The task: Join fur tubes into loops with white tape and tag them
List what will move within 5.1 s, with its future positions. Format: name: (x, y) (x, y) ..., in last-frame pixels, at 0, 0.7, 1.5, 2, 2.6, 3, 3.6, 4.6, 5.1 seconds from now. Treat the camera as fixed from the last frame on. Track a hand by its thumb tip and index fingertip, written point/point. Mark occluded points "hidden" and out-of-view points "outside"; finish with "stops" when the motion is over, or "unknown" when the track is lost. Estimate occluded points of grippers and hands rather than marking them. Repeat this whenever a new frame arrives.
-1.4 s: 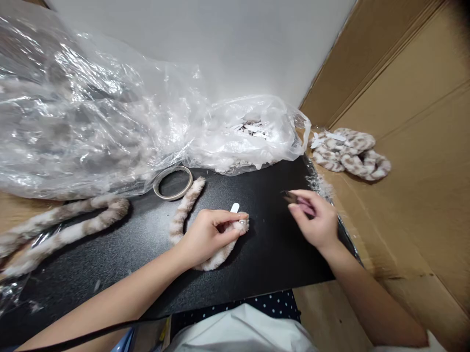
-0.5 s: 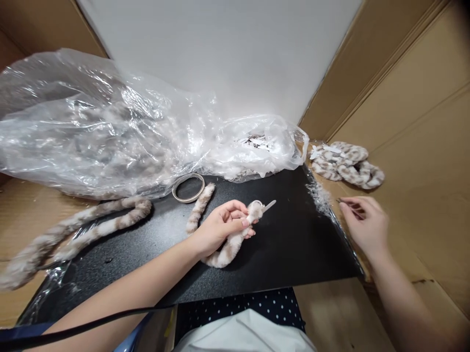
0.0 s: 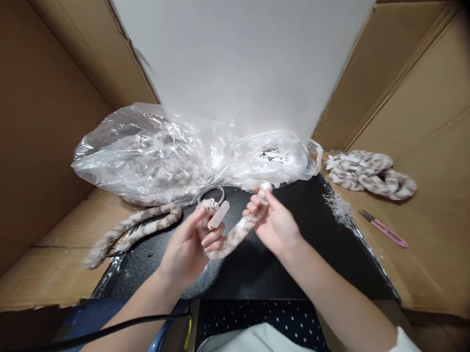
spotted fur tube with white tag: (232, 241) (266, 228) (270, 240) (268, 250) (266, 254) (266, 256) (266, 255) (259, 247) (260, 245)
left hand: (211, 210)/(208, 222) (244, 208)/(241, 202) (241, 204)/(238, 204) (246, 206)/(240, 207) (245, 208)/(233, 207) (248, 209)/(250, 211) (250, 213)/(248, 211) (249, 211)/(246, 210) (248, 207)/(249, 203)
right hand: (262, 188)/(255, 189) (289, 179)/(285, 186) (255, 206)/(255, 210) (253, 207)/(254, 211) (251, 213)/(250, 217) (253, 211)/(252, 214) (256, 213)/(255, 217) (255, 213)/(257, 213) (255, 206)/(256, 210)

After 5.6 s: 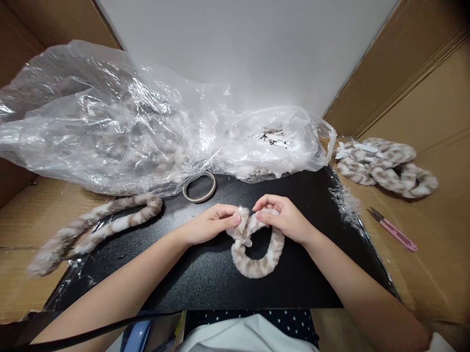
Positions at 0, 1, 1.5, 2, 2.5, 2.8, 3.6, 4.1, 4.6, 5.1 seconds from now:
spotted fur tube with white tag: (257, 269) (274, 227) (269, 243) (269, 242) (260, 253) (268, 280) (257, 193) (264, 204) (251, 197) (248, 192)
thin roll of white tape: (199, 186) (199, 186) (199, 186) (199, 186) (199, 186) (198, 187) (251, 211) (252, 217) (241, 206) (239, 207)
left hand: (246, 219)/(246, 231) (247, 213)/(247, 217) (247, 213)/(249, 215) (246, 213)/(248, 214) (245, 215)/(236, 208) (252, 252)/(251, 255) (246, 225)/(248, 227) (250, 228)/(246, 228) (240, 209)/(227, 221) (241, 215)/(230, 223)

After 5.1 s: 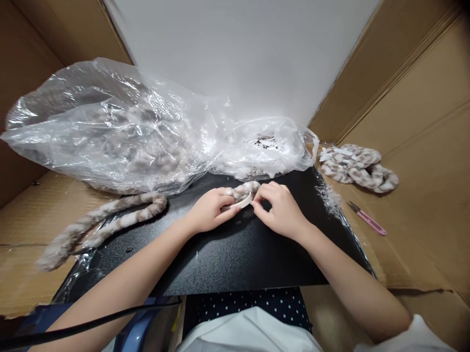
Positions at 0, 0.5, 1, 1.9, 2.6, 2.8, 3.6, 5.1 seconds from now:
spotted fur tube with white tag: (248, 188) (251, 188) (250, 190) (237, 199) (266, 229) (257, 234) (263, 243) (266, 242)
thin roll of white tape: (239, 200) (240, 199) (242, 203) hidden (213, 189) stops
strip of white tape: (246, 201) (258, 219) (257, 204) (256, 244) (316, 207) (283, 223) (250, 215) (267, 235)
left hand: (241, 208)/(231, 216) (240, 204)/(232, 212) (243, 207)/(237, 216) (230, 192)/(220, 205) (229, 188)/(232, 194) (246, 196)/(246, 204) (251, 207)/(243, 210) (255, 217)/(257, 221)
right hand: (255, 205)/(259, 212) (276, 225)/(280, 234) (252, 204)/(263, 204) (252, 234)/(255, 241) (327, 184)/(317, 194) (281, 200)/(282, 214) (252, 218)/(263, 227) (262, 197)/(258, 219)

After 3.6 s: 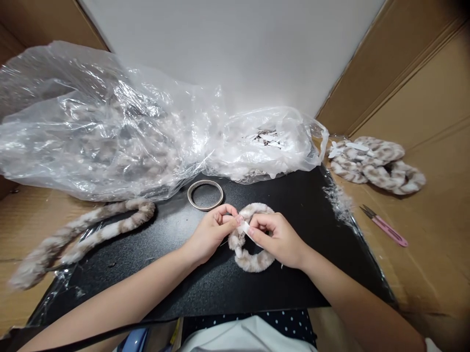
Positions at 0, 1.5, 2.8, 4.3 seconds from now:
spotted fur tube with white tag: (258, 262) (262, 263) (262, 284) (262, 285)
strip of white tape: (245, 228) (263, 254) (247, 213) (247, 215)
left hand: (245, 218)/(237, 219) (250, 231)/(252, 236) (248, 229)/(247, 232) (252, 233)/(250, 240)
right hand: (247, 232)/(260, 242) (258, 208)/(254, 232) (246, 222)/(254, 216) (248, 224)/(258, 215)

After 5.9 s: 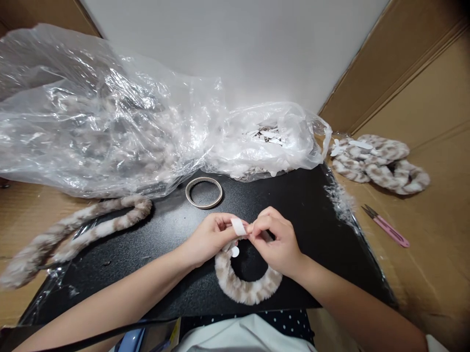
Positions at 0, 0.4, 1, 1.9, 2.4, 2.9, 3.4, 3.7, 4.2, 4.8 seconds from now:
spotted fur tube with white tag: (250, 293) (246, 286) (249, 270) (262, 269) (256, 269) (244, 257) (258, 269) (252, 269) (248, 270) (248, 269)
strip of white tape: (239, 227) (239, 236) (242, 243) (256, 216) (252, 222) (245, 216) (254, 216) (251, 224) (246, 234) (245, 235)
left hand: (253, 233)/(249, 235) (246, 231)/(248, 230) (243, 232)/(244, 228) (244, 240)/(254, 241) (245, 233)/(245, 237) (233, 218)/(234, 218) (248, 243)/(253, 243) (245, 232)/(244, 236) (243, 228)/(245, 233) (240, 228)/(245, 229)
right hand: (251, 229)/(253, 240) (249, 235)/(247, 246) (254, 210)/(253, 228) (247, 227)/(254, 231) (248, 230)/(252, 237) (254, 235)/(253, 246) (247, 225)/(253, 231) (251, 227)/(249, 236) (252, 233)/(246, 238) (251, 234)/(247, 243)

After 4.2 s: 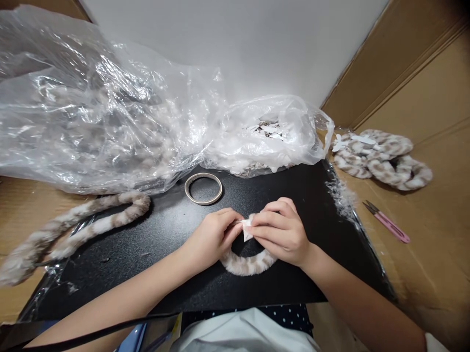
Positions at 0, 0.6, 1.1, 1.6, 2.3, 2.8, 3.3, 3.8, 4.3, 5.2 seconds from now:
spotted fur tube with white tag: (249, 266) (248, 265) (246, 274) (246, 268) (254, 264) (251, 266) (249, 268) (246, 267) (247, 273) (254, 279)
strip of white tape: (247, 230) (246, 231) (244, 236) (243, 233) (254, 221) (252, 225) (251, 230) (249, 229) (245, 227) (249, 232)
left hand: (244, 224)/(245, 229) (241, 224)/(246, 225) (247, 233)/(247, 238) (243, 229)/(242, 233) (246, 240)/(258, 234) (246, 238)/(258, 236) (245, 237)/(245, 244) (240, 229)/(240, 234) (245, 228)/(237, 229) (245, 235)/(242, 238)
right hand: (253, 229)/(246, 234) (252, 230)/(248, 239) (248, 233)/(247, 241) (251, 232)/(255, 240) (247, 224)/(265, 209) (252, 218)/(266, 222) (254, 222)/(268, 233) (256, 239)/(255, 253) (250, 231)/(258, 230) (253, 231)/(257, 221)

